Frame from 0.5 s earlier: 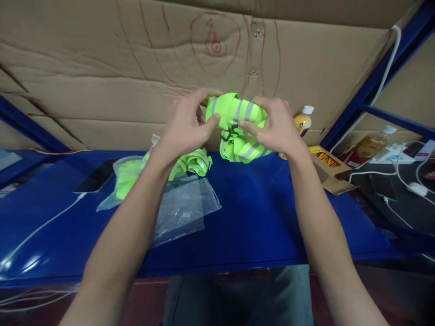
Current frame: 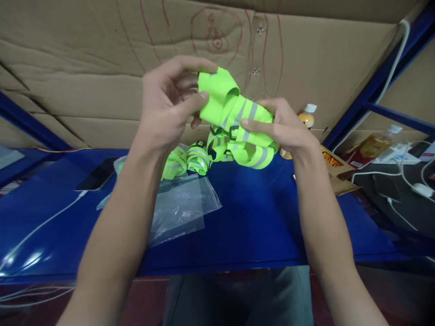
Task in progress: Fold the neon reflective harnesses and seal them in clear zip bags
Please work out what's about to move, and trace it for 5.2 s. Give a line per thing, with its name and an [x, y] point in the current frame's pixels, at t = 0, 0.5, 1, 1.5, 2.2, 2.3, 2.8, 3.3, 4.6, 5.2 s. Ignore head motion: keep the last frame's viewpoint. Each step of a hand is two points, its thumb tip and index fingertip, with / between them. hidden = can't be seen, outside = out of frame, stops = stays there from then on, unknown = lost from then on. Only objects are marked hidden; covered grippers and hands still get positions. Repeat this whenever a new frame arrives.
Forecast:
neon reflective harness: [238, 125] [229, 127] [236, 136] [220, 137] [221, 135] [222, 135] [226, 141] [223, 132] [224, 129] [230, 140]
left hand: [220, 98]/[219, 73] [226, 120]/[226, 86] [233, 124]/[237, 102] [219, 145]/[217, 143] [227, 107]/[223, 132] [226, 115]/[221, 131] [227, 142]/[231, 125] [232, 132]/[227, 130] [232, 113]/[228, 127] [233, 147]/[234, 128]
right hand: [234, 126]/[243, 127] [230, 135]/[244, 129] [239, 138]/[245, 132] [227, 128]/[233, 120] [234, 122]/[228, 117] [236, 119]/[223, 115] [228, 152]/[241, 147] [243, 127]/[225, 118] [239, 126]/[224, 111] [227, 160]/[229, 148]

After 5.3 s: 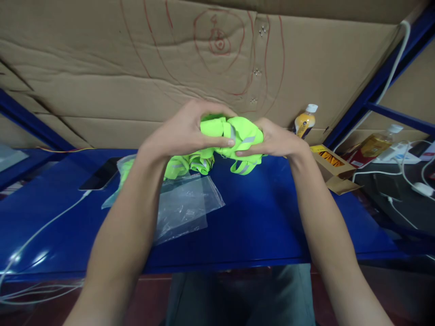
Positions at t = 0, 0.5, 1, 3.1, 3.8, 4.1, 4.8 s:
neon reflective harness: [235, 140] [224, 129] [241, 166] [242, 173] [243, 172] [250, 177] [246, 167]
left hand: [240, 143]/[238, 128] [240, 118]/[233, 129] [247, 181]/[239, 162] [251, 176]/[244, 187] [230, 173]/[243, 162] [231, 174]/[247, 160] [251, 174]/[238, 146]
right hand: [232, 159]/[235, 149] [240, 129]/[224, 117] [252, 147]/[240, 150] [246, 180]/[245, 158] [241, 193]/[248, 166] [247, 185]/[248, 172] [249, 167]/[257, 171]

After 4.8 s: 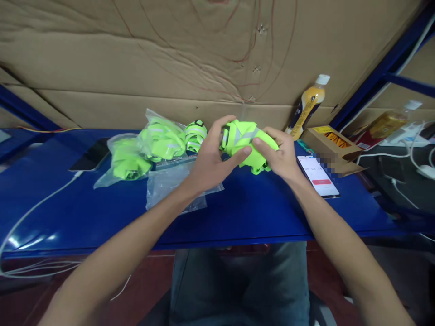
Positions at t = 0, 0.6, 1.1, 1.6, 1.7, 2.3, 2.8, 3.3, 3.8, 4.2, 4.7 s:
neon reflective harness: [247, 143] [244, 136] [245, 141] [240, 148] [238, 149] [233, 152] [238, 150] [257, 136] [253, 147] [253, 151] [248, 154]
clear zip bag: [179, 181] [179, 181] [179, 181] [179, 181] [179, 181] [179, 181] [179, 181] [194, 185] [225, 162] [224, 165] [217, 160]
left hand: [253, 150]/[239, 119] [245, 135]/[226, 124] [253, 151]/[238, 127] [253, 147]/[242, 130] [256, 149]/[244, 139] [234, 132]/[224, 148] [218, 119]/[243, 125] [219, 197]/[218, 149] [239, 174]/[236, 110] [245, 179]/[245, 123] [250, 180]/[246, 118]
right hand: [252, 140]/[259, 149] [286, 125]/[283, 116] [240, 144]/[238, 136] [235, 151]/[235, 146] [244, 138]/[235, 145] [224, 158]/[228, 137] [234, 150]/[242, 135] [255, 138]/[260, 122] [251, 149]/[254, 130] [244, 158]/[247, 138] [237, 163]/[238, 142]

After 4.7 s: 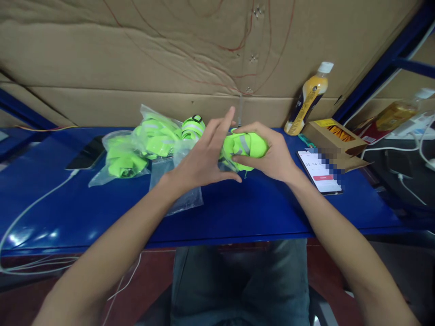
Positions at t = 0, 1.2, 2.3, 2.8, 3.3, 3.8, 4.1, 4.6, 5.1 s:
neon reflective harness: [243, 149] [234, 154] [231, 153] [227, 158] [218, 159] [214, 147] [213, 154] [212, 156] [222, 158]
clear zip bag: [207, 156] [219, 154] [217, 154] [216, 157] [215, 159] [214, 147] [215, 152] [208, 148] [217, 152]
left hand: [247, 177]/[241, 111] [230, 170]/[229, 147] [228, 165]/[230, 137] [227, 170]/[235, 141] [227, 168]/[229, 152] [231, 158]/[227, 137] [234, 161]/[233, 146] [232, 135]/[234, 129] [238, 137]/[229, 131]
right hand: [232, 159]/[233, 137] [233, 156]/[229, 146] [232, 161]/[241, 165] [233, 164]/[243, 168] [229, 161]/[217, 164] [234, 158]/[225, 147] [229, 166]/[218, 157] [217, 161]/[215, 145] [228, 139]/[242, 154]

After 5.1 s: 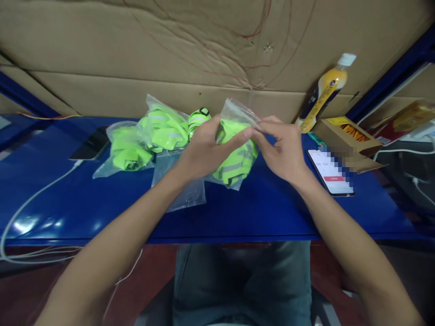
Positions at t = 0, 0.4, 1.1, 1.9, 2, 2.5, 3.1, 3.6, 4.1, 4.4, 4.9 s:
neon reflective harness: hidden [233, 162] [231, 164] [231, 159] hidden hidden hidden [231, 153] [235, 127] stops
clear zip bag: hidden hidden hidden hidden hidden hidden hidden [233, 147] [235, 125] stops
neon reflective harness: [199, 120] [199, 120] [199, 120] [199, 120] [199, 120] [199, 120] [199, 120] [199, 120] [199, 120] [199, 120] [210, 131]
left hand: [253, 131]/[242, 125] [251, 133]/[238, 144] [232, 111]/[233, 136] unknown
right hand: [242, 133]/[255, 150] [247, 137]/[254, 134] [259, 126]/[259, 133] [260, 126]/[261, 129] [257, 128]/[259, 129] [254, 128]/[256, 129] [244, 133]/[249, 138] [228, 169]/[232, 144] [235, 126]/[248, 135] [248, 124]/[253, 122] [243, 131]/[242, 132]

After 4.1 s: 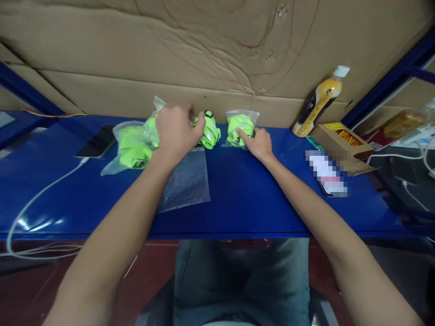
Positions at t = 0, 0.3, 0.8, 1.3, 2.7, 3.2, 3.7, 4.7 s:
neon reflective harness: [209, 130] [209, 130] [217, 133] [214, 101] [253, 106] [231, 126] [241, 133] [256, 125]
left hand: [209, 116]/[200, 119] [220, 141]/[212, 125] [216, 149]/[218, 127] [216, 109]/[205, 101] [239, 127]/[232, 128] [202, 81]/[217, 101] [222, 100]/[216, 95] [256, 68]/outside
right hand: [237, 129]/[249, 138] [249, 127]/[255, 126] [245, 134]/[244, 134] [238, 122]/[241, 119] [268, 99]/[269, 101] [282, 118]/[304, 75] [240, 83]/[252, 105] [255, 102]/[257, 78]

